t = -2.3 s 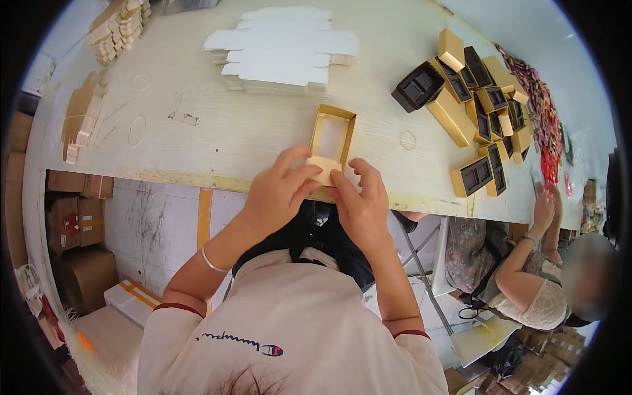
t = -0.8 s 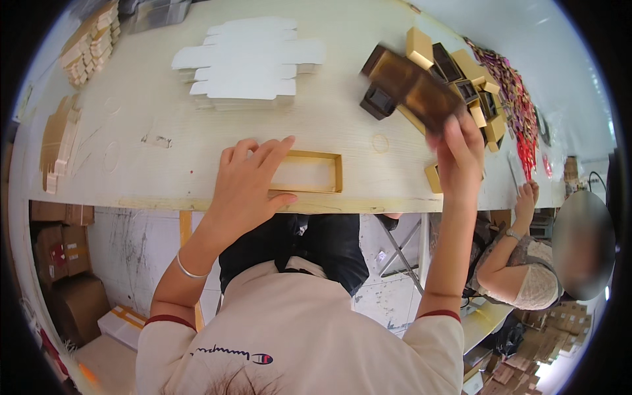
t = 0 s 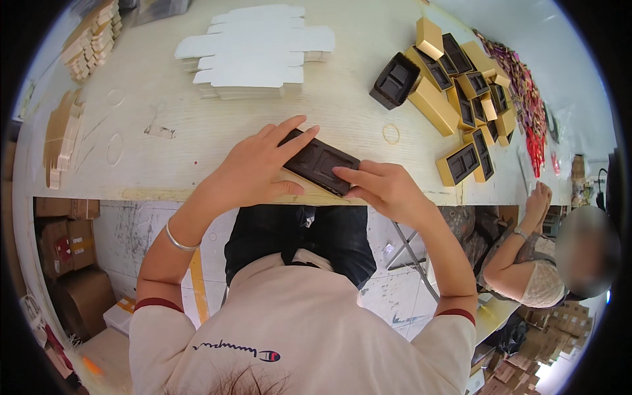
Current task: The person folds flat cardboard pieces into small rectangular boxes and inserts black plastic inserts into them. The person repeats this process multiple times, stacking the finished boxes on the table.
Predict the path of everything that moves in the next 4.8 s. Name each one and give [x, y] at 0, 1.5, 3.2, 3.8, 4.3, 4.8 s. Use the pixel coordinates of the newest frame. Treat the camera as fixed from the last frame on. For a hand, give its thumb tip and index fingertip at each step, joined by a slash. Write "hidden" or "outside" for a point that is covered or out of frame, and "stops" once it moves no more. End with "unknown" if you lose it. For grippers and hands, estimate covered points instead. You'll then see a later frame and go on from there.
gold cardboard box: [315, 170] [337, 149] [453, 72] stops
black plastic insert: [319, 163] [337, 140] [456, 71] stops
gold cardboard box with white inside: [255, 45] [255, 45] [304, 152] [321, 169] [328, 190] [319, 177]
left hand: [293, 186]/[316, 131] [287, 171]/[296, 96] [305, 196]/[307, 192] [307, 224]/[304, 194] [301, 249]/[300, 210] [299, 159]/[317, 165]
right hand: [349, 198]/[336, 171] [349, 182]/[359, 144] [332, 199]/[332, 194] [357, 232]/[342, 210] [379, 191]/[365, 166] [328, 220]/[328, 211]

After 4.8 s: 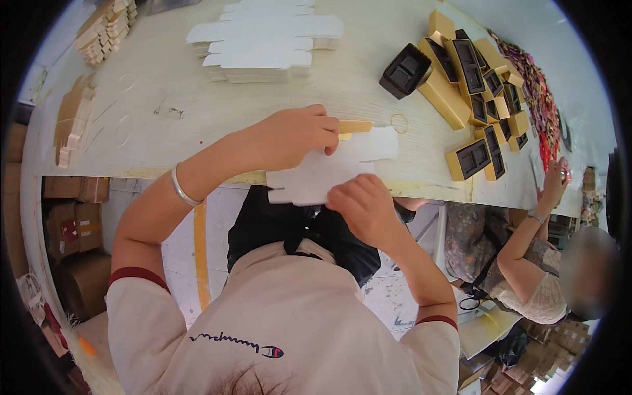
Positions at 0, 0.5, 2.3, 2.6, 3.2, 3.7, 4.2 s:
gold cardboard box with white inside: [324, 163] [323, 152] [321, 132] [329, 132] [331, 131] [333, 132] [343, 144]
left hand: [305, 144]/[323, 151] [305, 183]/[296, 166] [320, 182]/[315, 174] [328, 181]/[326, 164] [325, 168]/[331, 148] [321, 175]/[319, 164] [301, 179]/[302, 171]
right hand: [332, 208]/[332, 198] [327, 194]/[323, 173] [341, 205]/[328, 175] [336, 186]/[334, 170] [331, 179]/[334, 156] [330, 178]/[333, 168] [351, 176]/[350, 160]

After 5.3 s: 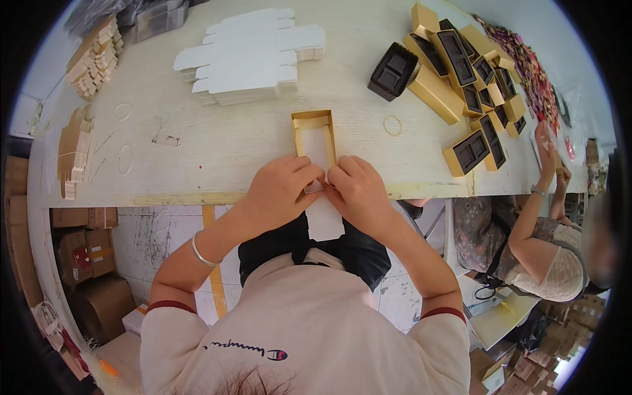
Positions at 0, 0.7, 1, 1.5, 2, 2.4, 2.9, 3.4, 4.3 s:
gold cardboard box with white inside: [315, 153] [315, 147] [317, 146] [314, 155] [318, 155] [325, 161] [333, 160] [338, 174] [323, 164]
black plastic insert: [394, 70] [394, 70] [394, 70] [394, 70] [394, 70] [395, 69] [433, 78] [340, 165] [325, 159]
left hand: [318, 195]/[313, 185] [314, 183]/[313, 167] [312, 180]/[312, 170] [310, 134]/[308, 119] [292, 149]/[293, 131] [293, 196]/[289, 185] [310, 190]/[309, 152] [305, 183]/[328, 135] [324, 200]/[334, 142]
right hand: [329, 189]/[331, 181] [327, 180]/[326, 165] [324, 188]/[325, 175] [345, 193]/[339, 189] [341, 183]/[345, 179] [377, 106]/[383, 93] [431, 94]/[436, 96] [383, 171]/[381, 160] [341, 200]/[336, 174]

